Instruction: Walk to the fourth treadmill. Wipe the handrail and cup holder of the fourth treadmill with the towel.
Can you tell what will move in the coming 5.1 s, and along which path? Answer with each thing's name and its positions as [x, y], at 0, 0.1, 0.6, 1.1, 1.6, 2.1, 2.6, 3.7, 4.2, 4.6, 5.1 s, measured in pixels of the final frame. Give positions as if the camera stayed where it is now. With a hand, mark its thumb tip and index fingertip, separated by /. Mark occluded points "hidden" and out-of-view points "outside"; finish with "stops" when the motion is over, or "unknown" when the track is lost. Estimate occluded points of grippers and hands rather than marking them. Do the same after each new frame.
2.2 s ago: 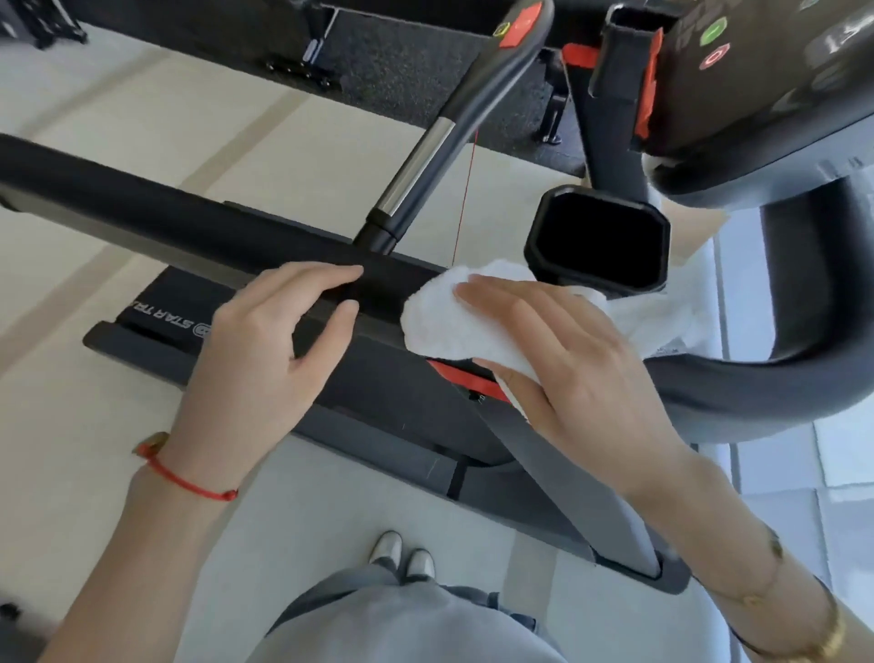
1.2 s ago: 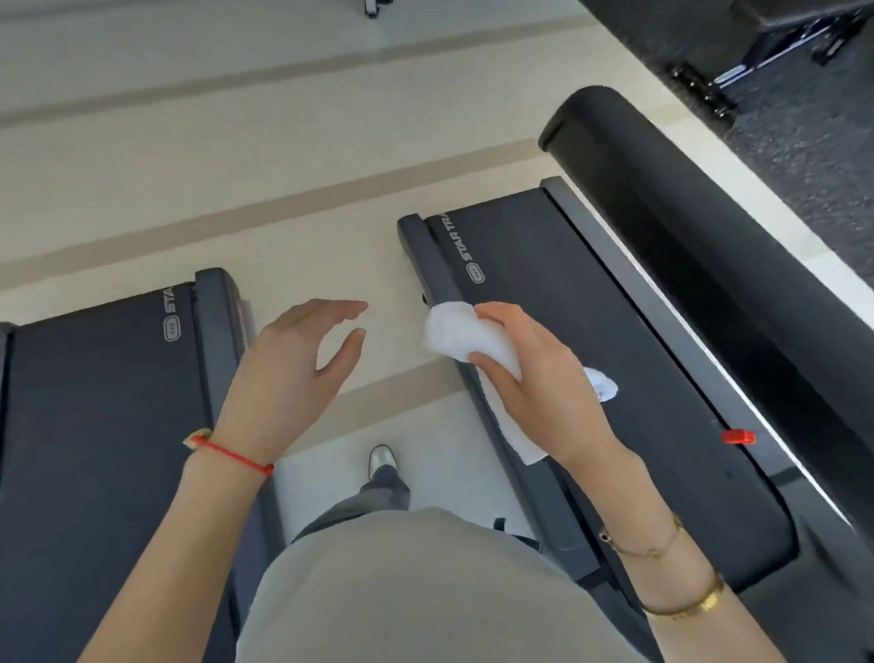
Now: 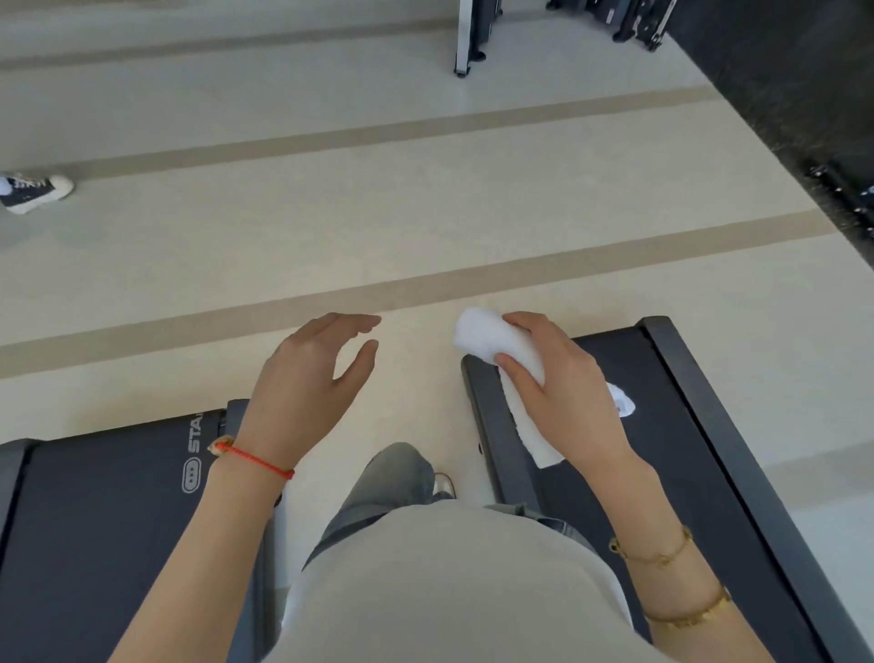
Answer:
white towel: [515, 355] [514, 315] [512, 127] [573, 65] [729, 26] [853, 45] outside outside outside outside hidden
left hand: [364, 347]/[373, 324] [372, 303]/[380, 283] [410, 99]/[418, 90] [500, 28]/[508, 28] outside outside/[823, 0] outside outside outside outside unknown
right hand: [505, 356]/[507, 321] [504, 315]/[505, 284] [505, 125]/[511, 107] [565, 65]/[578, 53] [722, 23]/[738, 17] [849, 42]/[868, 40] outside outside outside outside unknown

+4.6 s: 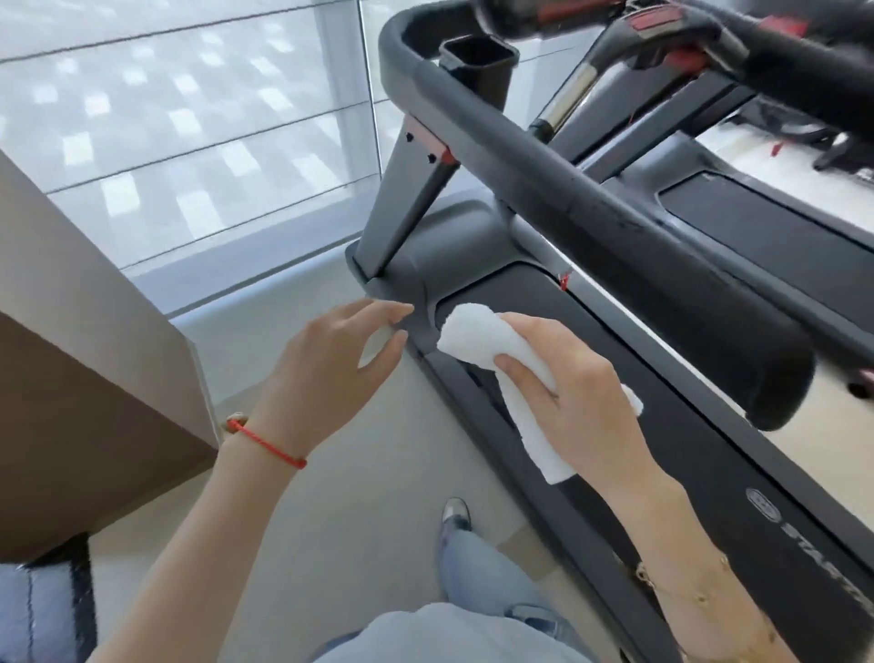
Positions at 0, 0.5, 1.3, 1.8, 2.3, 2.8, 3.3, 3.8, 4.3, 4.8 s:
white towel: [513, 358] [592, 129] [538, 160] [529, 145] [528, 142] [597, 197] [702, 267] [741, 297] [764, 296] [778, 318]
left hand: [396, 335]/[408, 312] [482, 142]/[492, 129] [479, 113]/[492, 109] [476, 114]/[489, 108] [480, 111]/[492, 111] [558, 147]/[569, 150] [647, 196]/[646, 212] [657, 212]/[640, 236] [669, 222]/[652, 243] [672, 221]/[654, 245]
right hand: [509, 355]/[500, 321] [591, 122]/[596, 90] [535, 139]/[547, 139] [522, 119]/[535, 136] [523, 112]/[532, 142] [606, 162]/[608, 206] [705, 228]/[696, 278] [738, 253]/[736, 305] [768, 268]/[752, 290] [777, 297]/[773, 300]

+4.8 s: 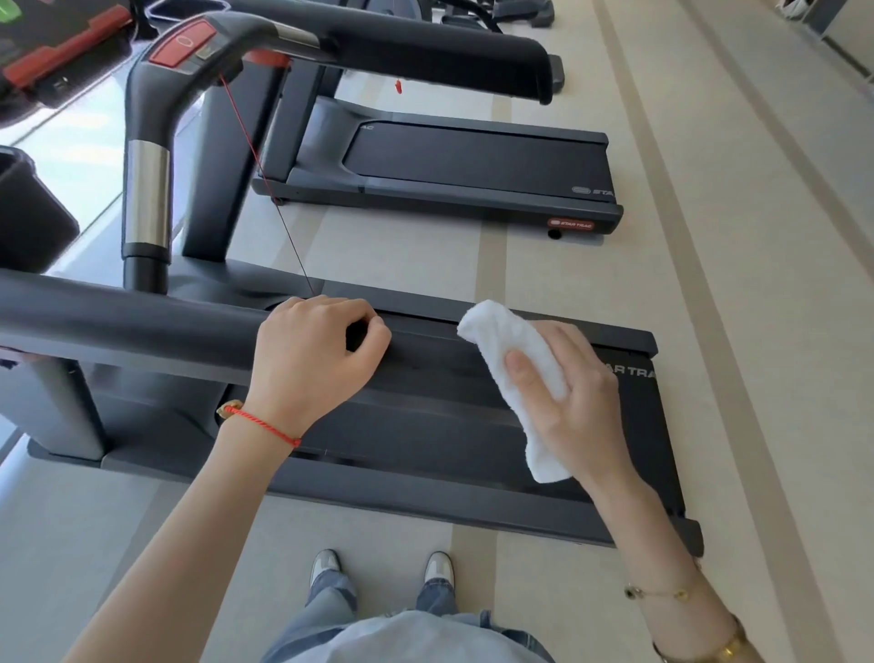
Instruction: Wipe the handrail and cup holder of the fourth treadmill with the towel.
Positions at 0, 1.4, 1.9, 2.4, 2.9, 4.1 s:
white towel: [526, 365] [235, 331] [103, 305] [51, 295] [67, 295] [288, 326]
left hand: [372, 313]/[374, 336] [128, 276]/[148, 276] outside outside outside [190, 286]/[204, 291]
right hand: [514, 351]/[509, 341] [184, 317]/[221, 289] [54, 286]/[110, 270] [1, 274]/[63, 269] [8, 273]/[82, 271] [246, 296]/[305, 321]

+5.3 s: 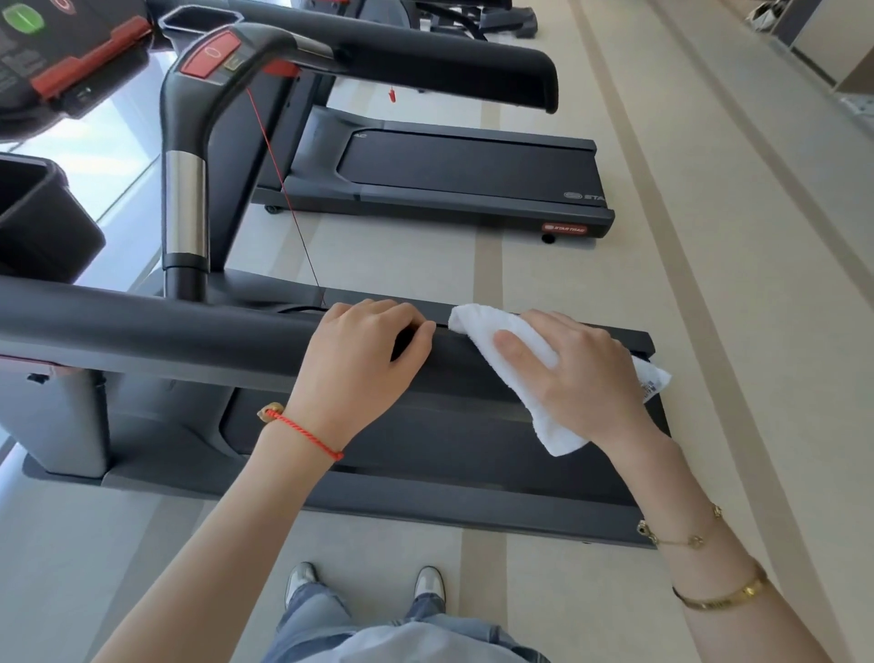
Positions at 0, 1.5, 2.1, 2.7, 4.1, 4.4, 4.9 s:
white towel: [526, 355] [483, 360] [312, 340] [38, 295] [42, 170] [11, 161] [41, 172]
left hand: [423, 319]/[418, 338] [383, 317]/[390, 320] [206, 298]/[221, 301] outside outside outside outside
right hand: [505, 335]/[524, 355] [448, 356]/[466, 321] [264, 327]/[298, 301] outside/[39, 266] [7, 153]/[33, 150] outside [6, 154]/[31, 156]

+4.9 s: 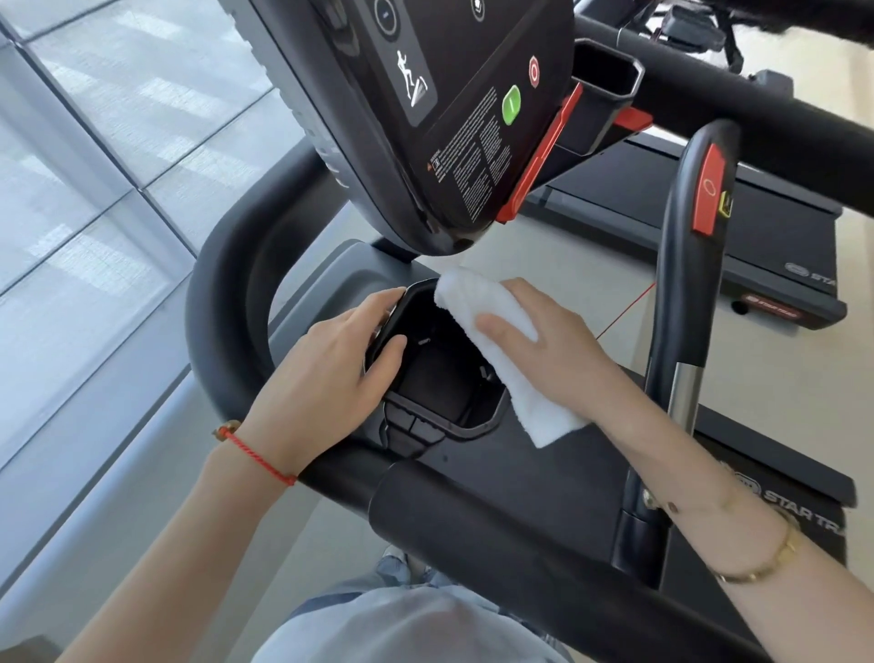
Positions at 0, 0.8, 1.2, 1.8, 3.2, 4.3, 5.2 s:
white towel: [503, 335] [508, 339] [495, 327] [489, 320] [511, 344] [428, 403] [505, 341]
right hand: [482, 313]/[484, 301] [491, 315]/[497, 306] [474, 314]/[473, 287] [461, 313]/[478, 303] [500, 326]/[499, 313] [387, 406]/[423, 400] [500, 321]/[526, 272]

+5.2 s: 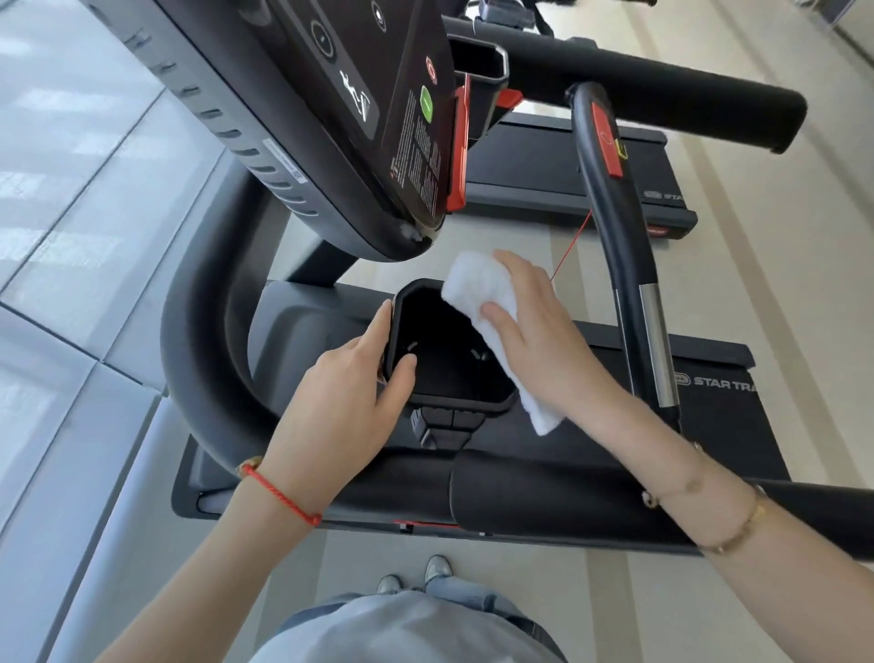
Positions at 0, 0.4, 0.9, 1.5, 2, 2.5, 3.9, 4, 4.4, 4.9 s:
white towel: [497, 317] [492, 320] [497, 316] [472, 312] [478, 300] [489, 310] [461, 348] [458, 352] [468, 328] [470, 341]
left hand: [412, 352]/[396, 287] [412, 350]/[397, 284] [410, 356]/[396, 287] [412, 358]/[396, 288] [409, 356]/[397, 287] [410, 357]/[395, 289] [392, 336]/[397, 292] [389, 330]/[394, 293] [409, 348]/[393, 286] [404, 347]/[390, 285]
right hand: [489, 301]/[494, 250] [479, 305]/[470, 264] [476, 307]/[470, 267] [454, 300]/[450, 265] [455, 291]/[452, 264] [474, 292]/[474, 270] [459, 371]/[432, 323] [446, 369]/[431, 343] [436, 387]/[416, 364] [442, 372]/[467, 361]

